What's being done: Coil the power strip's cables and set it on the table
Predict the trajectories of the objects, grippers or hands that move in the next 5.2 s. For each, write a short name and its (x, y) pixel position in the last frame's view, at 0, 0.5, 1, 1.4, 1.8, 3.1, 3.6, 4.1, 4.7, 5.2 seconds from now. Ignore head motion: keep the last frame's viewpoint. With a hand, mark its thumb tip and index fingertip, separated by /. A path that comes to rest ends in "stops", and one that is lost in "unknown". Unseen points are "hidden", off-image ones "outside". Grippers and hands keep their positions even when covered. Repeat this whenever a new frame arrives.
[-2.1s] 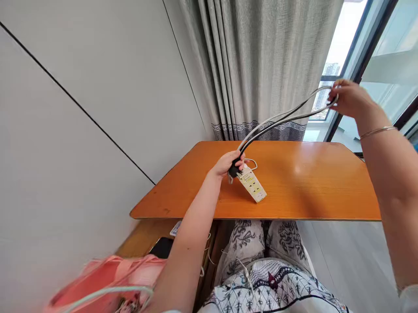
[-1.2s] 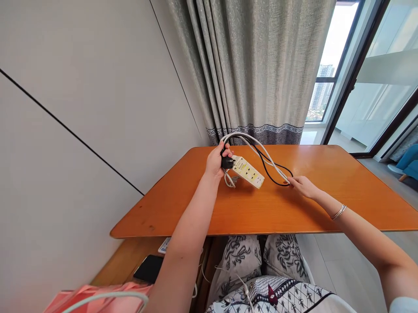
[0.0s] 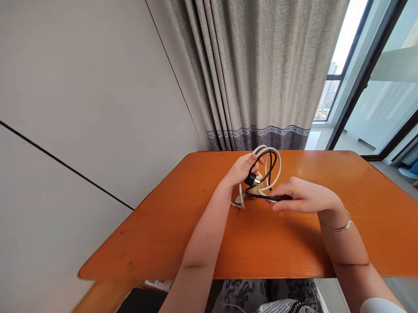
power strip bundle with black and white cables: (257, 181) (259, 185) (262, 187) (270, 187) (273, 192) (260, 185) (257, 183) (260, 182) (261, 187) (260, 188)
left hand: (256, 153)/(262, 164) (246, 159)/(266, 170) (272, 204)/(275, 175) (283, 193)/(275, 191) (279, 196)/(270, 197) (253, 164)/(254, 168) (257, 165)/(256, 168) (260, 161)/(252, 154) (271, 180)/(268, 172) (272, 181)/(267, 182)
right hand: (271, 208)/(271, 212) (318, 180)/(304, 190) (283, 158)/(272, 162) (292, 150)/(286, 152) (286, 151)/(296, 151) (274, 162)/(266, 158) (268, 166)/(271, 150) (278, 155)/(283, 146) (271, 164)/(273, 154) (269, 167)/(270, 156)

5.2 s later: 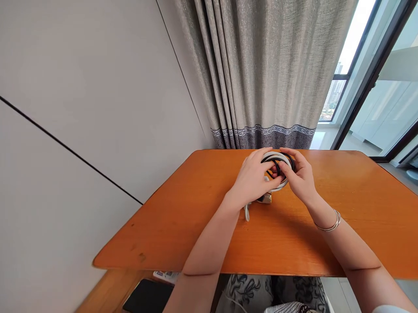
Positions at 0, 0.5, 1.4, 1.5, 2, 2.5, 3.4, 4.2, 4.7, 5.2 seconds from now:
power strip bundle with black and white cables: (269, 183) (273, 183) (273, 188) (274, 194) (272, 196) (280, 195) (282, 193) (281, 195) (289, 199) (288, 197)
left hand: (281, 176)/(276, 178) (283, 178)/(283, 172) (284, 178)/(277, 179) (278, 175)/(276, 175) (283, 165)/(282, 159) (293, 184)/(288, 161) (283, 207)/(282, 149) (282, 188)/(275, 158) (282, 180)/(280, 164) (287, 176)/(275, 167)
right hand: (279, 162)/(280, 151) (283, 164)/(280, 154) (290, 157)/(279, 153) (287, 157)/(277, 153) (269, 182)/(273, 146) (278, 165)/(276, 153) (295, 160)/(282, 147) (297, 161)/(283, 147) (308, 167)/(293, 147) (314, 171)/(305, 151)

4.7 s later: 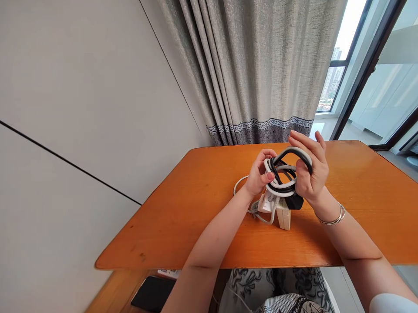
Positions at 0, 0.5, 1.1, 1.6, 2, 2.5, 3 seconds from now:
power strip bundle with black and white cables: (281, 195) (280, 193) (284, 187) (283, 184) (241, 187) (204, 182) (198, 181)
left hand: (274, 176)/(273, 158) (279, 171)/(268, 162) (286, 199)/(295, 170) (291, 190)/(290, 172) (255, 174)/(247, 170) (213, 170)/(209, 169) (201, 168)/(200, 165)
right hand: (299, 161)/(283, 140) (306, 164)/(295, 144) (311, 145)/(301, 131) (300, 135)/(296, 134) (268, 174)/(271, 157) (265, 190)/(263, 180) (263, 192)/(262, 182)

